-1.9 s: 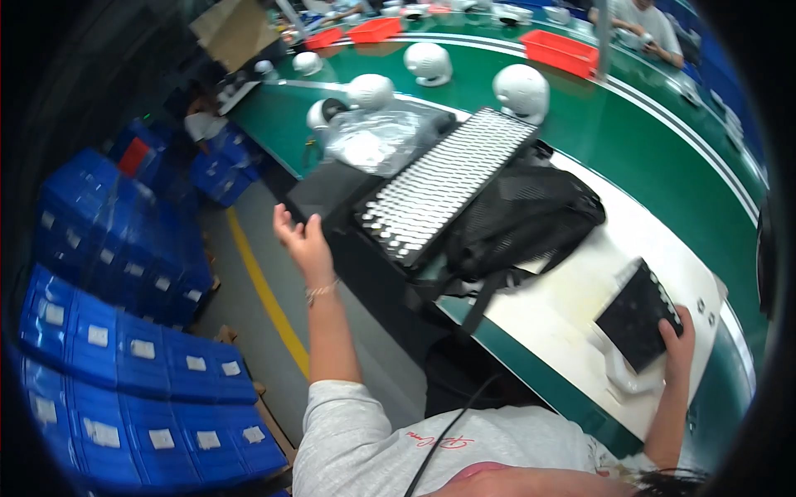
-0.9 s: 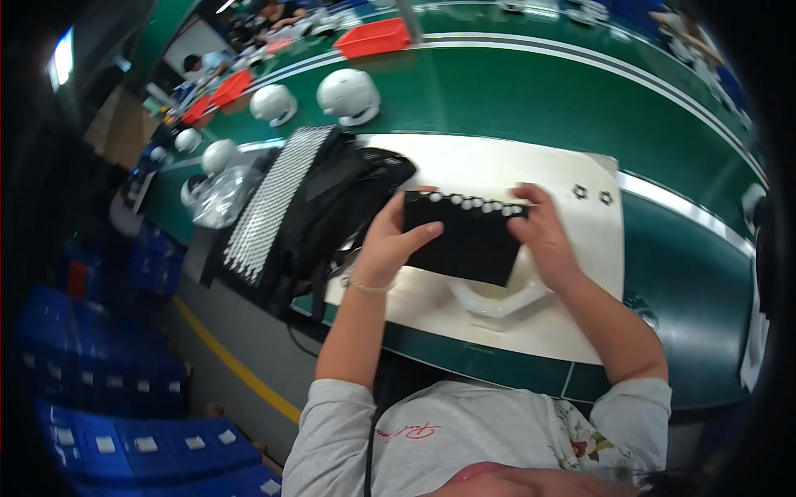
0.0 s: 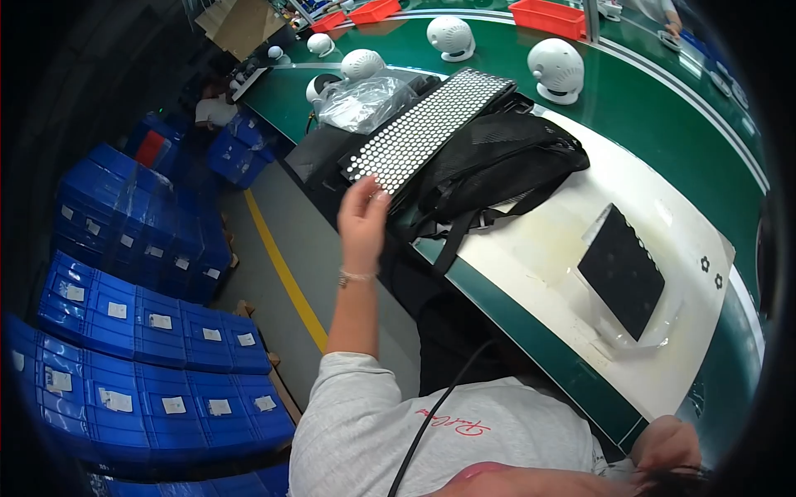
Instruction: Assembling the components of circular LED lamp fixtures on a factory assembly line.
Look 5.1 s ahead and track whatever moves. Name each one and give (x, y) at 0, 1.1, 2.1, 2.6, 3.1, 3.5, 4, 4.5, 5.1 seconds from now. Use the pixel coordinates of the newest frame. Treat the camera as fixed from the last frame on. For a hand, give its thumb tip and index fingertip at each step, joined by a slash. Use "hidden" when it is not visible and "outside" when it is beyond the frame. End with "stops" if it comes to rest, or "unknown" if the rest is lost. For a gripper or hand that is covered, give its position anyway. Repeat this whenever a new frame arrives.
white round lamp fixture: (556, 70) (556, 70) (556, 70) (556, 70) (556, 70) (556, 70) (556, 70) (556, 70) (727, 187)
left hand: (385, 195)/(376, 177) (305, 184)/(295, 168) (304, 164)/(300, 151) (306, 170)/(306, 156) (302, 165)/(306, 159) (299, 163)/(305, 157) (303, 186)/(300, 172) (486, 203)/(494, 178) (600, 257)/(606, 208)

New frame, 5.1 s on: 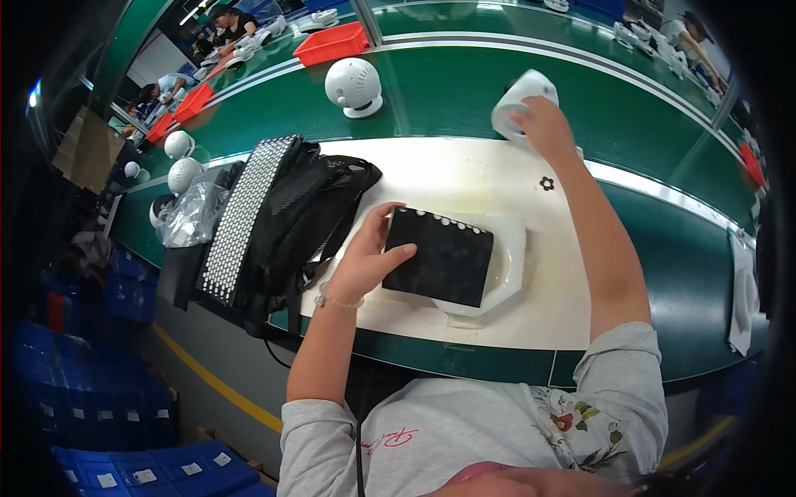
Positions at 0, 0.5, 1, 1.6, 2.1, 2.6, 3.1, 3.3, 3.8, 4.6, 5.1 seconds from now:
black adhesive pad sheet: (439, 256) (400, 351) (422, 353) (445, 347) (450, 346) (446, 350) (449, 350) (461, 350) (484, 327) (492, 332) (492, 336)
white round lamp fixture: (525, 104) (480, 254) (469, 259) (469, 259) (469, 259) (469, 259) (469, 259) (469, 259) (470, 255) (469, 260) (477, 261)
left hand: (412, 254)/(401, 207) (360, 368)/(338, 343) (396, 362)/(368, 328) (416, 350)/(403, 340) (431, 354)/(423, 348) (429, 350)/(417, 336) (438, 349)/(430, 341) (444, 352)/(436, 344) (458, 339)/(455, 324) (467, 350)/(468, 336) (469, 352)/(472, 335)
right hand: (517, 112)/(526, 98) (503, 222)/(496, 193) (486, 353)/(487, 312) (505, 335)/(503, 311) (487, 335)/(481, 320) (488, 334)/(487, 326) (483, 345)/(481, 349) (482, 338)/(485, 323) (503, 212)/(510, 145) (472, 242)/(456, 179) (500, 279)/(491, 255)

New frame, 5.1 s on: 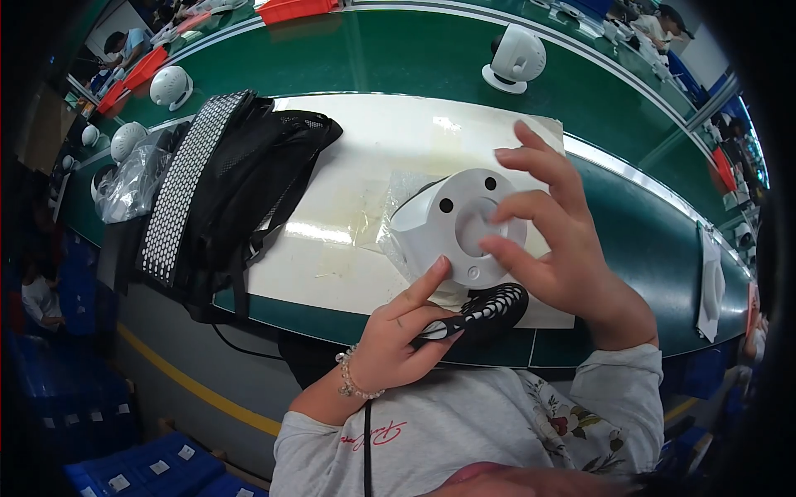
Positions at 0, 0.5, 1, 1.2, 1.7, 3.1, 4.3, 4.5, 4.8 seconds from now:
black adhesive pad sheet: (479, 316) (471, 325) (475, 317) (481, 311) (478, 310) (459, 301) (441, 332) (440, 332) (437, 326)
white round lamp fixture: (458, 229) (461, 236) (466, 231) (472, 231) (475, 229) (611, 118) stops
white round lamp fixture: (516, 58) (516, 58) (516, 58) (516, 58) (516, 58) (608, 99) (466, 228) stops
left hand: (451, 334)/(455, 315) (450, 329)/(452, 308) (449, 325)/(451, 307) (447, 326)/(447, 310) (445, 321)/(445, 303) (419, 316)/(411, 300) (397, 339)/(384, 327) stops
right hand: (496, 249)/(489, 219) (485, 290)/(489, 276) (497, 303)/(495, 283) (534, 250)/(534, 242) (515, 262)/(512, 249) (574, 117)/(589, 111) (489, 339)/(496, 297) (484, 330)/(486, 291) (490, 319)/(495, 297)

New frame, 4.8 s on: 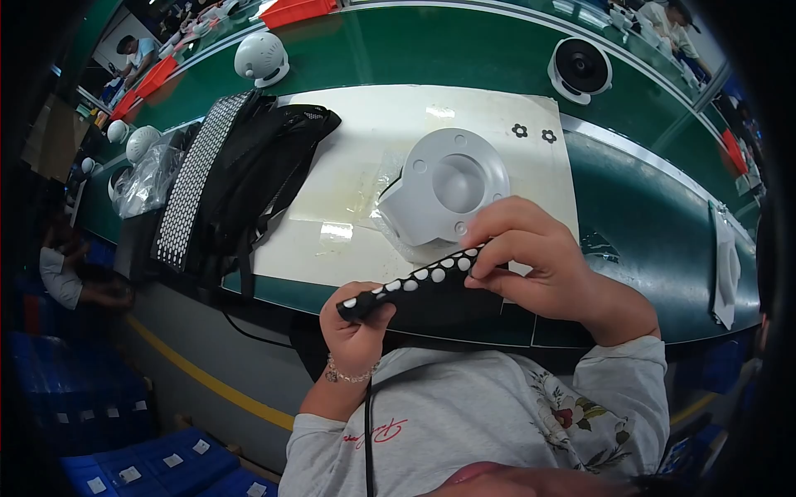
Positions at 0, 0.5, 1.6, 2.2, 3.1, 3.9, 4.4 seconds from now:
black adhesive pad sheet: (425, 293) (421, 297) (470, 278) (472, 277) (472, 271) (462, 277) (469, 289)
left hand: (392, 306)/(381, 295) (396, 304)/(384, 293) (438, 295)/(428, 276) (441, 292)/(430, 279) (436, 289)/(427, 268) (424, 298)/(407, 289) (442, 303)/(436, 286)
right hand: (479, 285)/(478, 257) (468, 286)/(473, 277) (480, 141)/(472, 56) (439, 165)/(414, 97) (507, 208)/(501, 201) (520, 267)/(518, 238) (483, 240)/(481, 231)

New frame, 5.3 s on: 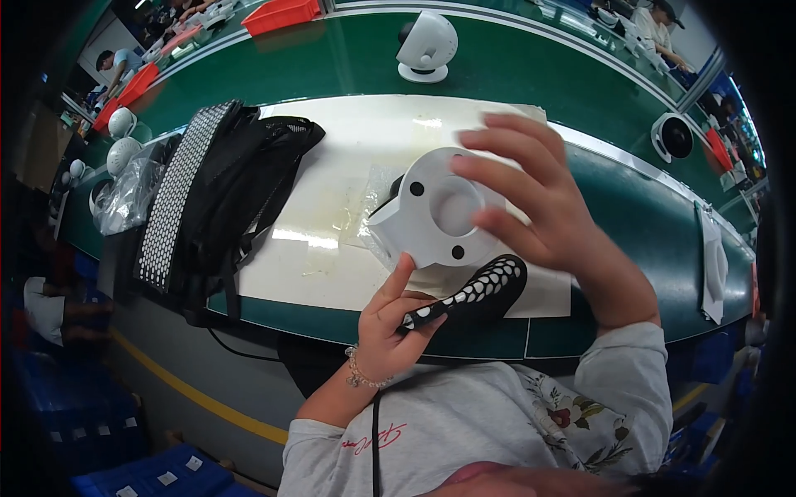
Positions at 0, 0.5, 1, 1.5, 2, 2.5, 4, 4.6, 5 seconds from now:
black adhesive pad sheet: (474, 294) (465, 294) (466, 292) (466, 293) (468, 295) (468, 301) (454, 302) (463, 291) (465, 293)
white round lamp fixture: (438, 209) (495, 136) (575, 73) (610, 86) stops
white round lamp fixture: (427, 46) (427, 46) (427, 46) (500, 40) (501, 68) (455, 251) (430, 225) (431, 219) (426, 225)
left hand: (437, 317)/(432, 301) (429, 315)/(418, 302) (429, 318)/(417, 302) (429, 314)/(415, 300) (429, 321)/(427, 302) (428, 322)/(420, 308) (430, 319)/(418, 309) (433, 310)/(425, 297) (435, 310)/(425, 296)
right hand: (474, 223)/(456, 171) (519, 117)/(520, 120) (553, 101)/(558, 104) (453, 98)/(459, 83) (500, 70)/(501, 59) (455, 190)/(451, 157) (474, 242)/(509, 215) (469, 200)/(439, 145) (430, 191)/(402, 133)

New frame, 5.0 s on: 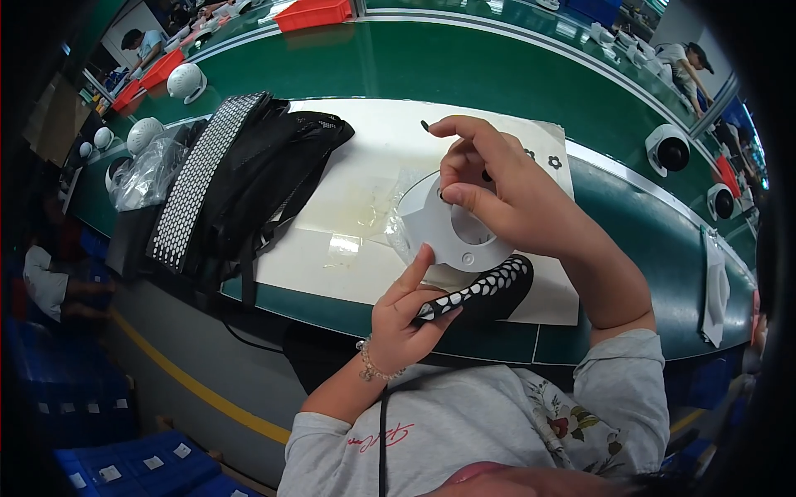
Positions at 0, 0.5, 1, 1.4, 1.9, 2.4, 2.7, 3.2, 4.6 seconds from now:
black adhesive pad sheet: (481, 293) (476, 298) (474, 300) (472, 302) (470, 296) (465, 300) (472, 300) (483, 298) (486, 295)
left hand: (452, 309)/(444, 294) (452, 311)/(445, 298) (452, 305)/(444, 291) (452, 305)/(445, 290) (452, 304)/(447, 286) (451, 304)/(444, 291) (450, 304)/(442, 295) (450, 303)/(440, 292) (451, 312)/(432, 311)
right hand: (460, 191)/(439, 136) (489, 247)/(490, 234) (484, 258)/(489, 256) (490, 257)/(491, 252) (516, 281)/(489, 259) (489, 298)/(488, 284) (500, 293)/(502, 285) (518, 245)/(520, 237) (468, 182)/(457, 163)

